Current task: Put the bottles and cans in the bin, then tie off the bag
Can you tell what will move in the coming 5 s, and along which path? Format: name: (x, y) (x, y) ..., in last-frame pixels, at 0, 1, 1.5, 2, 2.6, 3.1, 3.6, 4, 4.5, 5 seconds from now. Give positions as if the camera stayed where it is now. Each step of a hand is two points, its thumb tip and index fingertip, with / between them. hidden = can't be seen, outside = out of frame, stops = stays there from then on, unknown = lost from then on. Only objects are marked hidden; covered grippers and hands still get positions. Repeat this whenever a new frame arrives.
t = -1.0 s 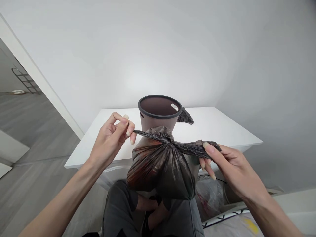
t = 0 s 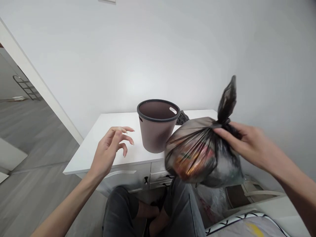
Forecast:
translucent black bag filled with bottles and cans: (202, 155) (200, 126) (202, 131) (201, 134) stops
mauve plastic bin with dark rim: (157, 126) (157, 126) (157, 126) (157, 126) (153, 128) (151, 126) stops
empty black bin liner: (183, 118) (183, 118) (183, 118) (183, 118) (183, 118) (183, 118) (183, 118) (183, 118) (183, 118) (173, 120)
left hand: (123, 129)/(128, 136) (124, 138)/(123, 145) (123, 139)/(122, 146) (121, 140)/(121, 147) stops
right hand: (214, 131)/(218, 140) (212, 120)/(214, 123) (217, 130)/(219, 126) (184, 111)/(183, 117) (169, 115)/(173, 119) (165, 114)/(168, 117) (164, 106)/(167, 114) (175, 126)/(172, 126) (166, 128)/(168, 124) (166, 135)/(166, 132)

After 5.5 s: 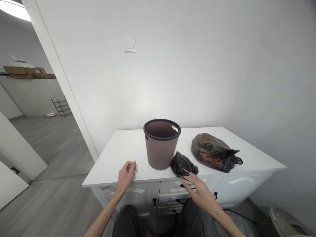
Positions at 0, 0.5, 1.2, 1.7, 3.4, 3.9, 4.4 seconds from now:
empty black bin liner: (184, 165) hidden hidden hidden hidden (139, 227) (148, 130)
left hand: (137, 160)/(136, 168) (161, 193)/(165, 188) (123, 172)/(122, 180) (183, 235)/(170, 219) (144, 191)/(146, 182) (131, 178)/(132, 164) (137, 147)/(112, 97)
right hand: (182, 180)/(179, 179) (193, 194)/(190, 176) (204, 198)/(194, 190) (185, 207)/(186, 189) outside/(236, 224) (142, 167)/(145, 161) (155, 138)/(161, 84)

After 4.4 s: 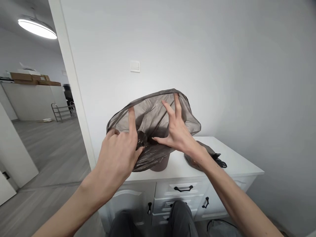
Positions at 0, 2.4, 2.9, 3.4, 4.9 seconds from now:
empty black bin liner: (154, 127) (164, 140) (161, 147) (156, 149) (157, 149)
left hand: (144, 140)/(133, 109) (160, 142)/(154, 137) (158, 143)/(153, 142) (145, 151)/(141, 128) (143, 163)/(144, 166)
right hand: (156, 136)/(161, 103) (160, 135)/(161, 136) (157, 139)/(155, 139) (144, 146)/(142, 140) (185, 154)/(184, 156)

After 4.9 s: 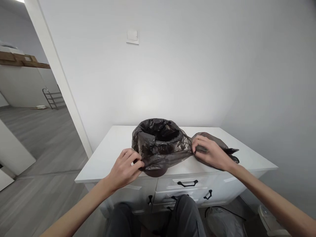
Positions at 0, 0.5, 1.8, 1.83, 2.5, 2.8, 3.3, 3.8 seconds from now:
mauve plastic bin with dark rim: (156, 161) (156, 161) (184, 127) (183, 126) (187, 125) stops
empty black bin liner: (159, 144) (158, 141) (186, 118) (186, 118) (189, 117) stops
left hand: (141, 162)/(142, 166) (130, 161)/(128, 154) (128, 158)/(128, 158) (128, 158)/(128, 158) (128, 155)/(126, 155) (125, 153)/(123, 153) (123, 152)/(122, 152) (122, 152)/(122, 152)
right hand: (194, 150)/(193, 152) (185, 149)/(179, 135) (189, 119)/(191, 113) (188, 121)/(190, 113) (172, 153)/(172, 147) stops

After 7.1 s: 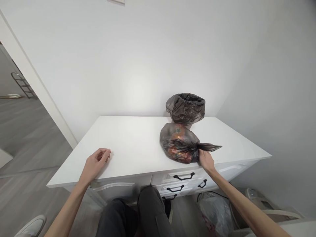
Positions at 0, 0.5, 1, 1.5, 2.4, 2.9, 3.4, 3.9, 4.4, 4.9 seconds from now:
translucent black bag filled with bottles and cans: (180, 143) (153, 146) (153, 146) (153, 146) (153, 146) (153, 146) (153, 146) (151, 144) (156, 145) (154, 147)
right hand: (200, 147)/(197, 147) (178, 156)/(175, 151) (178, 149)/(176, 145) (177, 151)/(175, 145) (177, 151)/(175, 145) (177, 151)/(175, 145) (171, 154)/(164, 146) (161, 149)/(161, 146) (158, 145)/(165, 150) (156, 149)/(163, 149)

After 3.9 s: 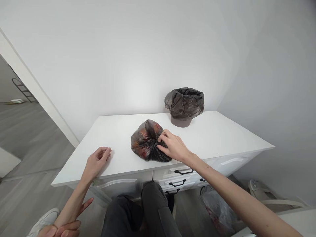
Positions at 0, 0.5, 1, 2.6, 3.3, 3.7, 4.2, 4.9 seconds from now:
translucent black bag filled with bottles and cans: (150, 141) (154, 142) (153, 144) (152, 149) (150, 151) (147, 152) (144, 153) (146, 158)
left hand: (112, 148)/(111, 154) (112, 148)/(110, 154) (115, 148)/(114, 153) (128, 147)/(129, 146) (123, 144)/(125, 143) (124, 143)/(126, 140) (123, 163)/(124, 152) (136, 167)/(139, 162)
right hand: (159, 145)/(159, 142) (156, 141)/(163, 146) (154, 146)/(161, 145) (171, 148)/(172, 151) (172, 150)/(171, 152) (161, 158)/(153, 156) (165, 178)/(151, 171) (179, 182)/(171, 185)

